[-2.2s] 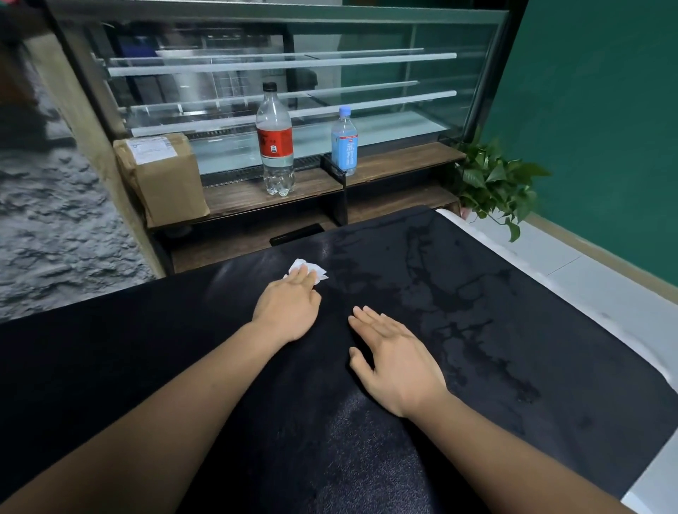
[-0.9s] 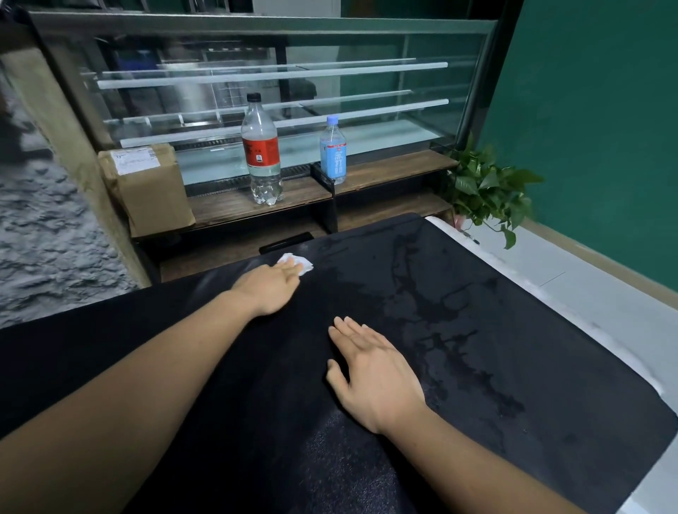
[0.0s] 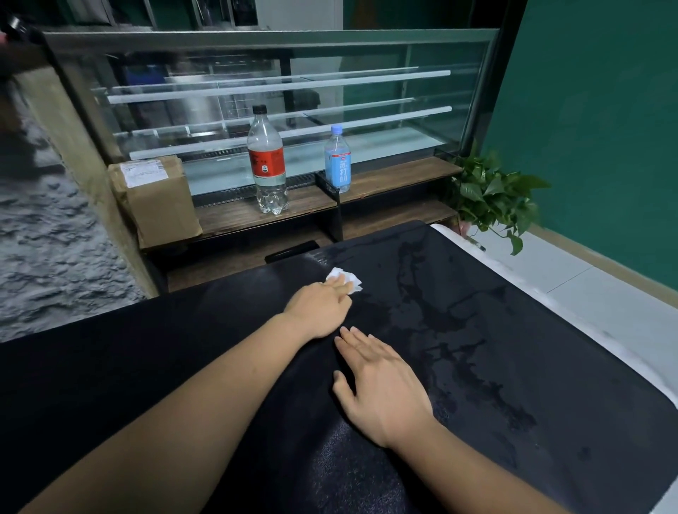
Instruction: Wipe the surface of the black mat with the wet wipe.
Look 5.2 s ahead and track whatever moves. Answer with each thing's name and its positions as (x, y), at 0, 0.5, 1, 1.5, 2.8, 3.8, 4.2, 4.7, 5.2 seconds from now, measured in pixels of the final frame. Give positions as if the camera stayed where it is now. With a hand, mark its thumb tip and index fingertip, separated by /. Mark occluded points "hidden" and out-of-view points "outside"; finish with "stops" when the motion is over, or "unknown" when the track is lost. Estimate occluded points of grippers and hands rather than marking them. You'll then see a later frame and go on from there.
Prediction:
crumpled white wet wipe: (344, 280) (325, 262) (319, 251) (358, 267) (380, 260) (351, 245) (351, 245) (351, 245) (343, 244)
left hand: (342, 296)/(352, 284) (320, 272)/(332, 263) (317, 258)/(321, 252) (347, 278)/(362, 272) (370, 266)/(383, 263) (330, 268)/(331, 246) (336, 292)/(325, 272) stops
right hand: (338, 370)/(338, 333) (337, 367)/(337, 331) (336, 368)/(337, 334) (336, 367)/(337, 332) (337, 367)/(338, 331) (338, 365)/(338, 332) (336, 366)/(336, 331) (355, 315)/(345, 300) (349, 259)/(345, 239)

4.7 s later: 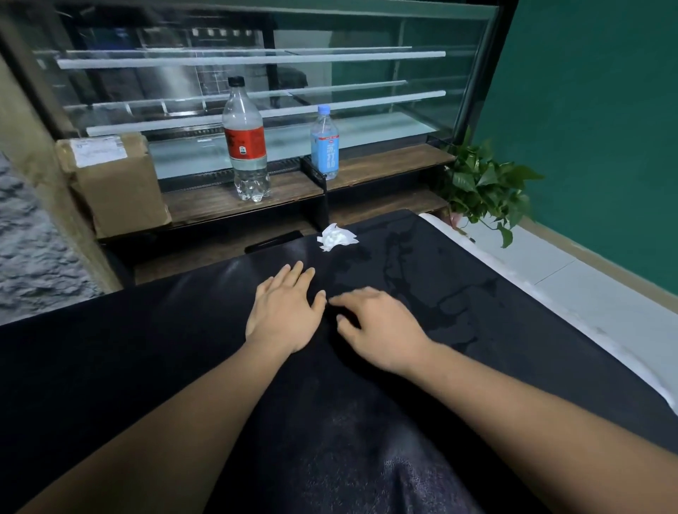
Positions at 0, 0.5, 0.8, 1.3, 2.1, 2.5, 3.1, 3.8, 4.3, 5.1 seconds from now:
crumpled white wet wipe: (337, 237) (330, 236) (330, 237) (343, 267) (353, 279) (366, 255) (366, 301) (376, 305) (390, 268) (381, 331)
right hand: (343, 317)/(332, 299) (337, 252)/(332, 230) (342, 250)/(333, 244) (358, 288)/(344, 280) (362, 296)/(352, 282) (374, 271)/(368, 267) (377, 326)/(366, 315) (390, 326)/(372, 309) (403, 286)/(399, 289) (392, 361)/(376, 330)

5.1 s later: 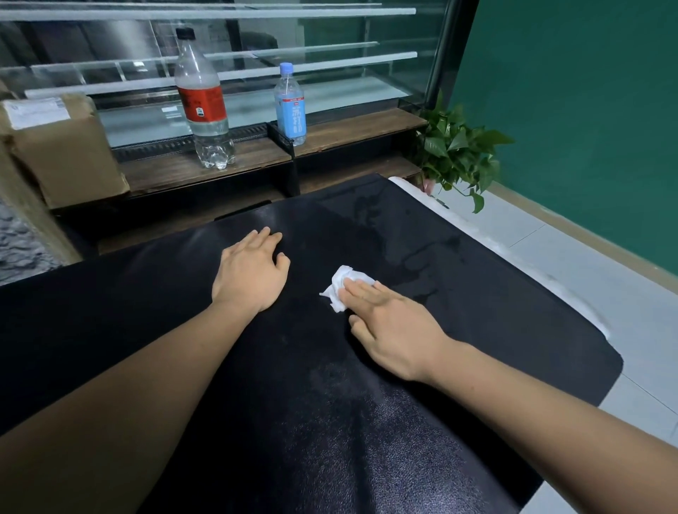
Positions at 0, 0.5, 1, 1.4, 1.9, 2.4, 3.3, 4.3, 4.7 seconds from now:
crumpled white wet wipe: (344, 287) (353, 284) (380, 249) (373, 272) (357, 328) (390, 295) (377, 350) (378, 374) (418, 350)
left hand: (279, 252)/(275, 233) (279, 251)/(275, 233) (278, 251)/(275, 232) (278, 252)/(275, 234) (279, 251)/(275, 234) (278, 251)/(275, 234) (278, 253)/(274, 236) (364, 307)/(365, 287) (361, 306)/(366, 287)
right hand: (355, 315)/(340, 287) (370, 306)/(351, 284) (397, 267)/(386, 266) (386, 297)/(374, 289) (377, 363)/(353, 331) (411, 320)/(387, 295) (393, 394)/(373, 351) (395, 418)/(373, 368) (438, 385)/(413, 354)

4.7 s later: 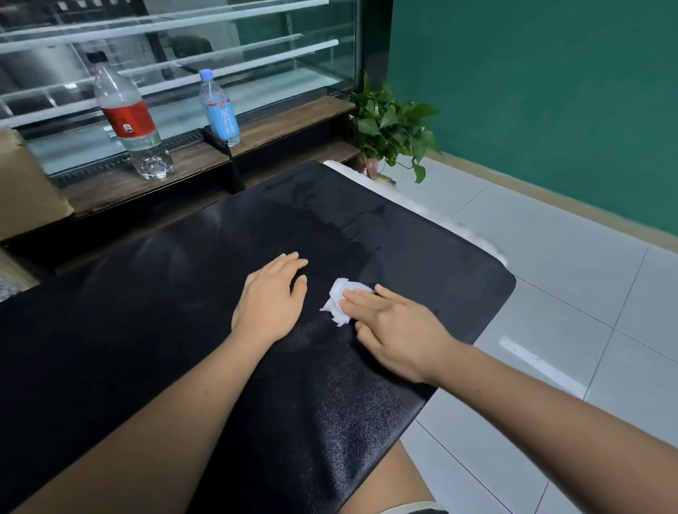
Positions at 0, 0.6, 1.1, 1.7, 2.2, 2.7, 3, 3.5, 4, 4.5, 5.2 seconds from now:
crumpled white wet wipe: (344, 300) (372, 281) (339, 354) (375, 332) (408, 312) (384, 374) (393, 371) (438, 330) (463, 303) (490, 270) (473, 277)
right hand: (361, 323)/(343, 305) (375, 309)/(370, 291) (353, 396)/(335, 354) (396, 364)/(374, 335) (421, 349)/(411, 321) (399, 425)/(382, 377) (416, 414)/(392, 373) (460, 367)/(439, 337) (483, 334)/(461, 308) (509, 298)/(490, 285) (484, 306)/(467, 293)

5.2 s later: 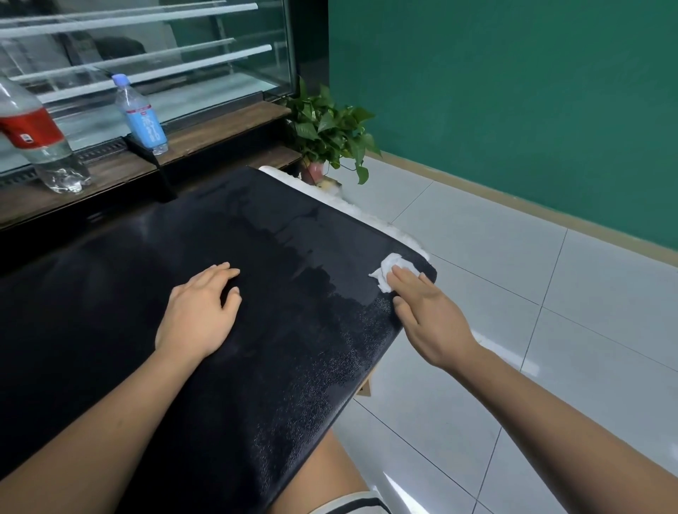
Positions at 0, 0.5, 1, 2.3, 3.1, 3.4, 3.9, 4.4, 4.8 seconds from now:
crumpled white wet wipe: (393, 271) (331, 316) (354, 277) (335, 274) (341, 250) (360, 233) (343, 236) (284, 268) (274, 274)
right hand: (403, 298)/(390, 287) (347, 347)/(334, 330) (373, 299)/(357, 289) (344, 297)/(338, 294) (355, 267)/(347, 263) (370, 245)/(364, 243) (343, 251)/(344, 253) (289, 288)/(289, 288) (289, 290)/(282, 289)

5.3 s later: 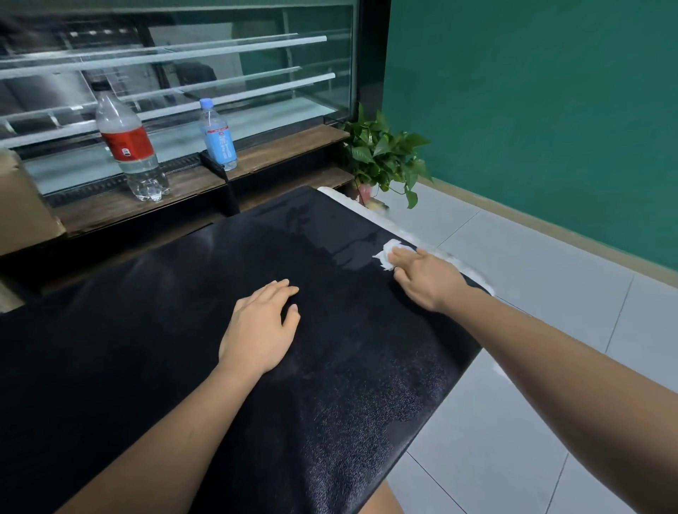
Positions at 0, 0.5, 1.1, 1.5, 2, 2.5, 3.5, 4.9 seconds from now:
crumpled white wet wipe: (392, 253) (395, 245) (322, 268) (360, 244) (379, 232) (311, 250) (359, 220) (348, 216)
right hand: (401, 268)/(396, 266) (393, 258)/(393, 259) (334, 284)/(331, 286) (370, 257)/(364, 258) (374, 244)/(380, 244) (310, 265)/(311, 261) (353, 232)/(359, 237) (350, 227)/(351, 226)

